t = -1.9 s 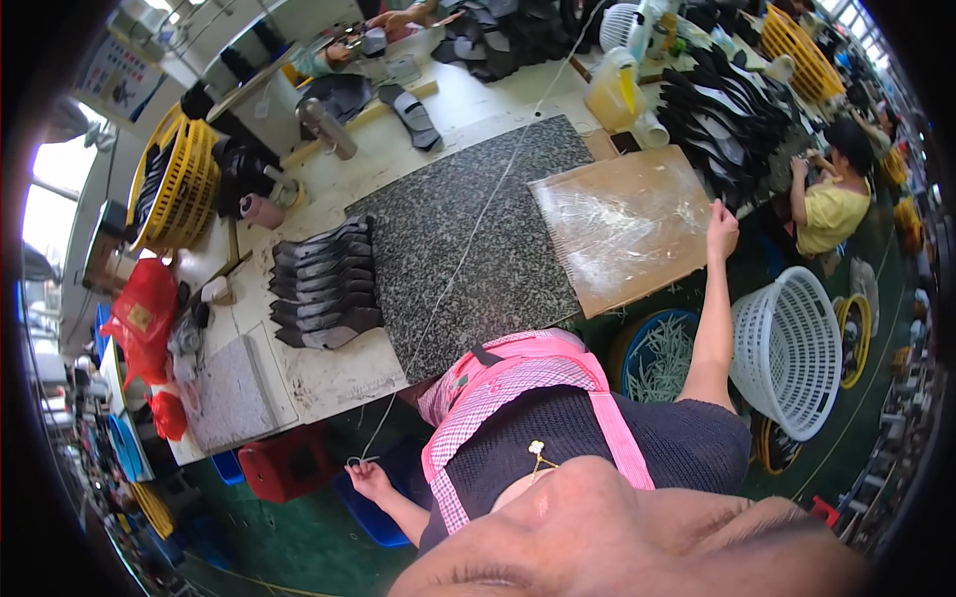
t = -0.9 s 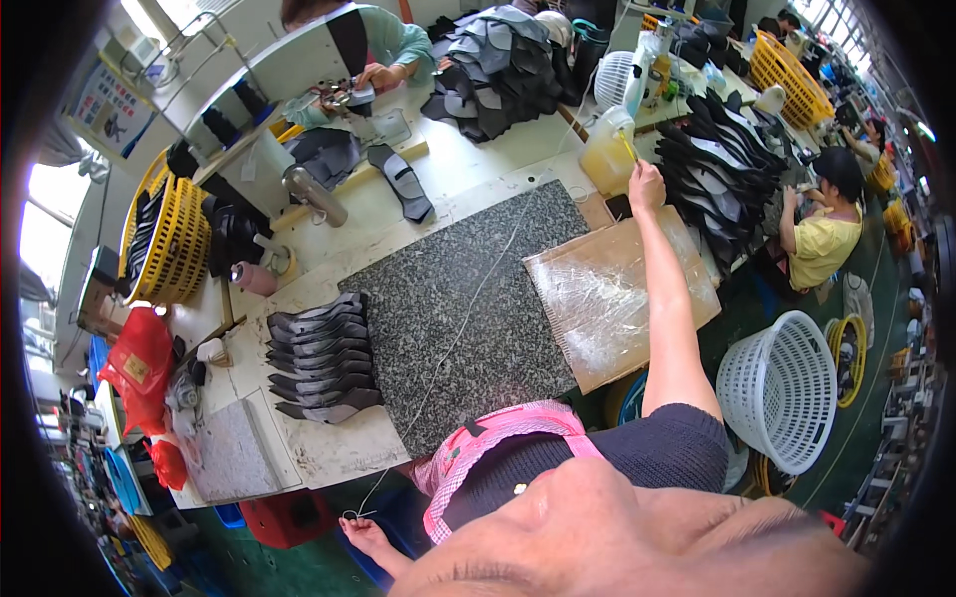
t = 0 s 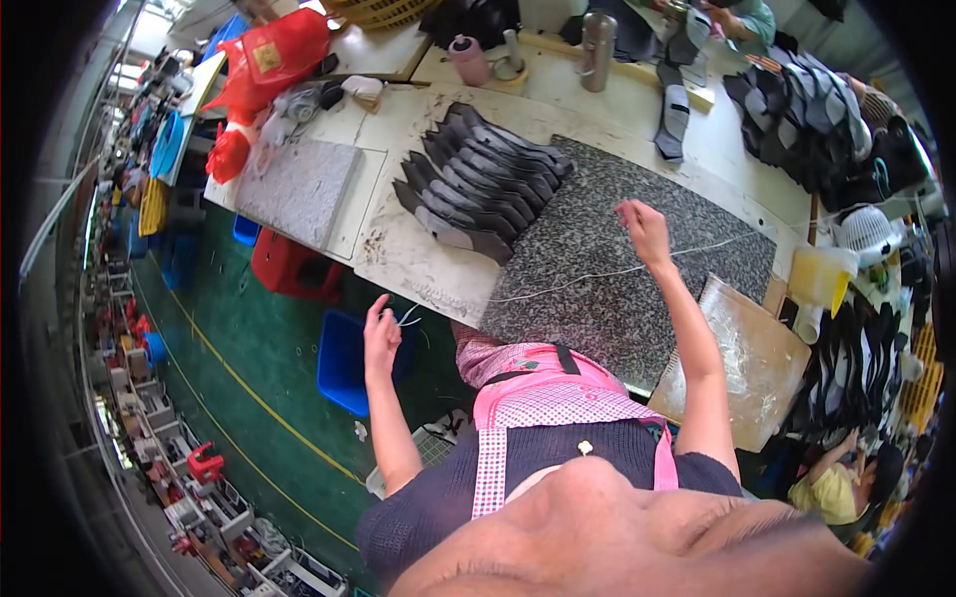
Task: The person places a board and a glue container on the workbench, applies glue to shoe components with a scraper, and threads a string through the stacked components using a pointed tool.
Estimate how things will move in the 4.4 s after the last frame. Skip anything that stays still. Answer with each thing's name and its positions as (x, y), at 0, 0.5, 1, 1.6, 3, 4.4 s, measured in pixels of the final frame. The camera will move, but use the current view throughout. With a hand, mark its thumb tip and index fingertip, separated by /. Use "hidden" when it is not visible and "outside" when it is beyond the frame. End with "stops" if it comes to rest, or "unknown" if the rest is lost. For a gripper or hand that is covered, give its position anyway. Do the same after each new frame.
stack of black and grey shoe components: (482, 182) (477, 176) (474, 176) (473, 191) (558, 261) (558, 261)
long white string: (586, 278) (586, 278) (580, 281) (580, 281) (683, 271) (652, 335)
left hand: (392, 312)/(391, 298) (477, 260)/(481, 260) (486, 240)/(488, 255) (515, 259)/(486, 261) (552, 341)/(560, 357) (540, 332)/(538, 340)
right hand: (630, 208)/(626, 209) (551, 176)/(557, 183) (539, 189)/(541, 188) (542, 209)/(543, 214) (629, 366)/(619, 368) (699, 385)/(710, 390)

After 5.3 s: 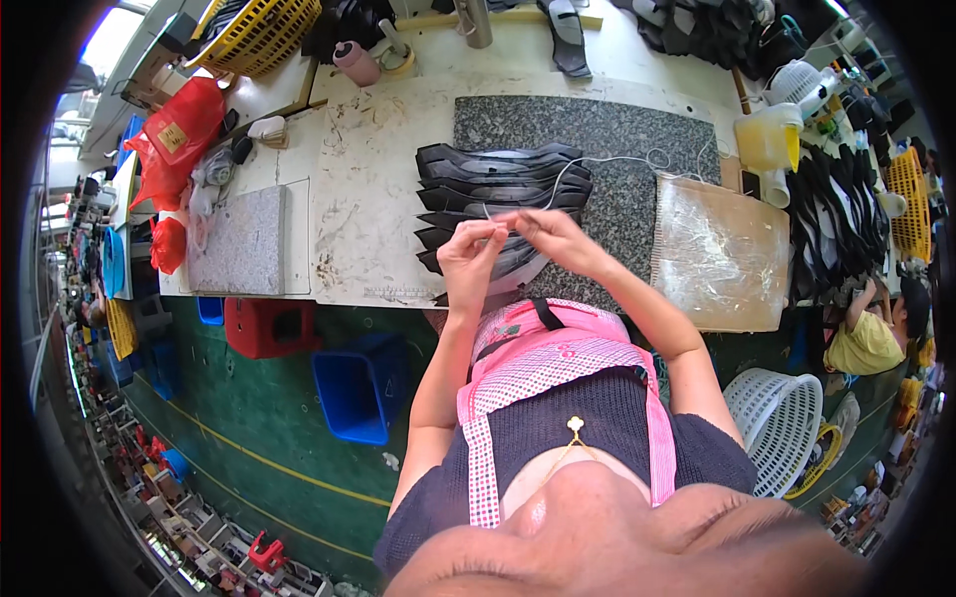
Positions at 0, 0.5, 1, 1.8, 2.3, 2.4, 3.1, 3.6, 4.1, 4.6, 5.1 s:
long white string: (568, 169) (624, 155) (618, 168) (618, 166) (629, 165) (635, 165) (634, 170) (629, 157) (597, 150) (606, 145) (614, 143)
small pointed metal snips: (523, 219) (579, 157) (559, 157) (549, 157) (561, 148) (579, 134) (563, 155) (561, 139) (537, 181) (537, 172) (553, 162)
left hand: (501, 232)/(501, 229) (467, 151)/(464, 151) (460, 166)/(455, 171) (510, 161)/(509, 154) (536, 170)/(536, 161) (540, 165)/(538, 157) (542, 150)/(540, 145) (536, 153)/(534, 146) (459, 175)/(455, 172) (446, 168)/(444, 165) (525, 175)/(523, 171)
right hand: (523, 222)/(513, 225) (557, 155)/(559, 161) (547, 158)/(554, 161) (546, 159)/(554, 160) (558, 150)/(565, 146) (569, 135)/(579, 129) (555, 159)/(574, 163) (552, 143)/(557, 138) (536, 183)/(536, 180) (538, 173)/(543, 173) (556, 166)/(558, 164)

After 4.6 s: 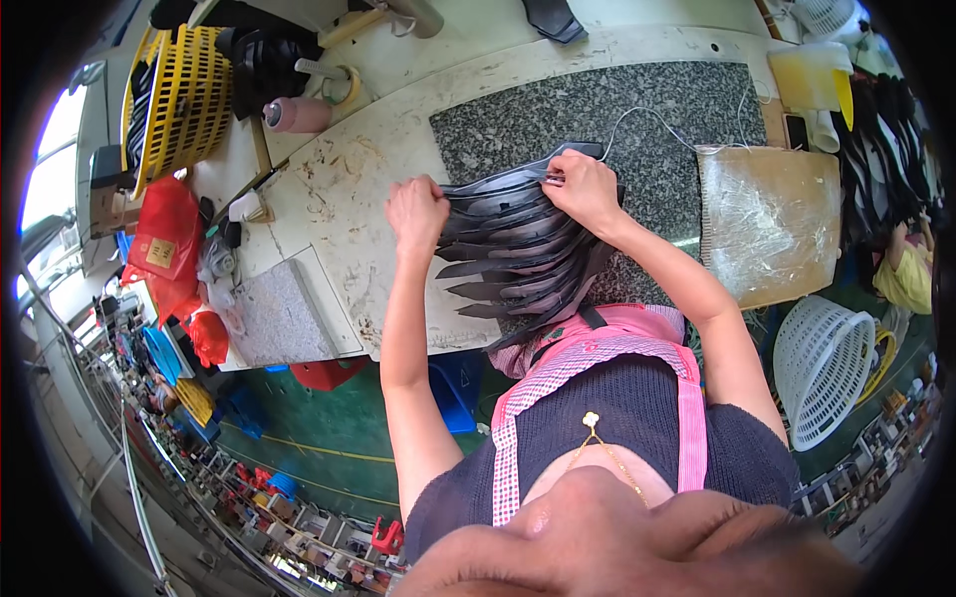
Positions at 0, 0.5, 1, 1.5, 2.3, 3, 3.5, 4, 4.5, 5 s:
long white string: (623, 116) (633, 111) (637, 109) (646, 135) (655, 191) (652, 154) (670, 135) (650, 143) (609, 141) (648, 147)
small pointed metal snips: (551, 179) (567, 162) (622, 158) (580, 159) (597, 222) (564, 188) (604, 167) (594, 176) (624, 203) (569, 222)
left hand: (448, 200)/(444, 196) (538, 182)/(534, 175) (580, 158)/(567, 152) (559, 155)/(552, 150) (495, 247)/(492, 243) (468, 216)/(459, 215) (569, 182)/(560, 161) (577, 163)/(570, 159) (565, 200)/(561, 195) (486, 236)/(482, 236)
right hand: (553, 182)/(558, 178) (571, 167)/(572, 161) (616, 157)/(622, 162) (571, 164)/(591, 160) (576, 231)/(576, 230) (561, 190)/(572, 188) (587, 169)/(598, 157) (587, 182)/(610, 186) (602, 203)/(617, 201) (566, 222)/(565, 216)

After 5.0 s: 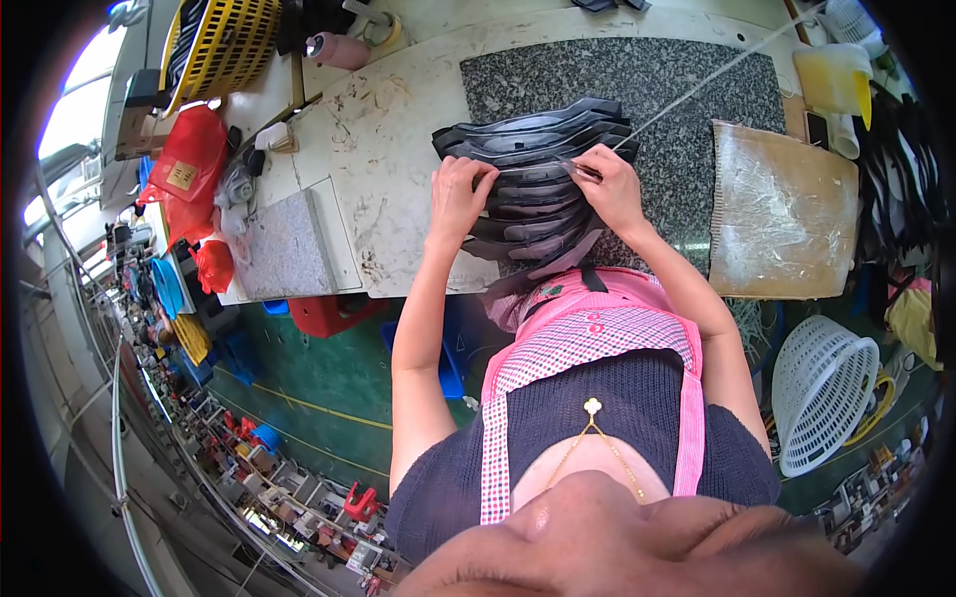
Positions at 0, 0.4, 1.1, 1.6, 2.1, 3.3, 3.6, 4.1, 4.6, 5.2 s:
long white string: (665, 110) (668, 99) (664, 120) (667, 108) (656, 84) (678, 149) (673, 134) (670, 112) (647, 102) (653, 89)
small pointed metal snips: (581, 172) (585, 153) (576, 196) (591, 144) (598, 132) (599, 215) (592, 191) (581, 161) (638, 156) (615, 157)
left hand: (498, 176)/(494, 176) (496, 169)/(483, 172) (495, 167)/(482, 171) (532, 166)/(536, 153) (570, 171)/(581, 149) (555, 234)/(556, 233) (493, 196)/(489, 196) (475, 178)/(469, 176) (606, 122)/(603, 102) (617, 125)/(616, 116)
right hand: (578, 171)/(578, 166) (581, 156)/(586, 153) (577, 193)/(578, 189) (596, 149)/(604, 149) (597, 133)/(605, 130) (612, 212)/(608, 208) (588, 196)/(590, 192) (589, 164)/(594, 163) (626, 158)/(632, 156) (602, 159)/(626, 169)

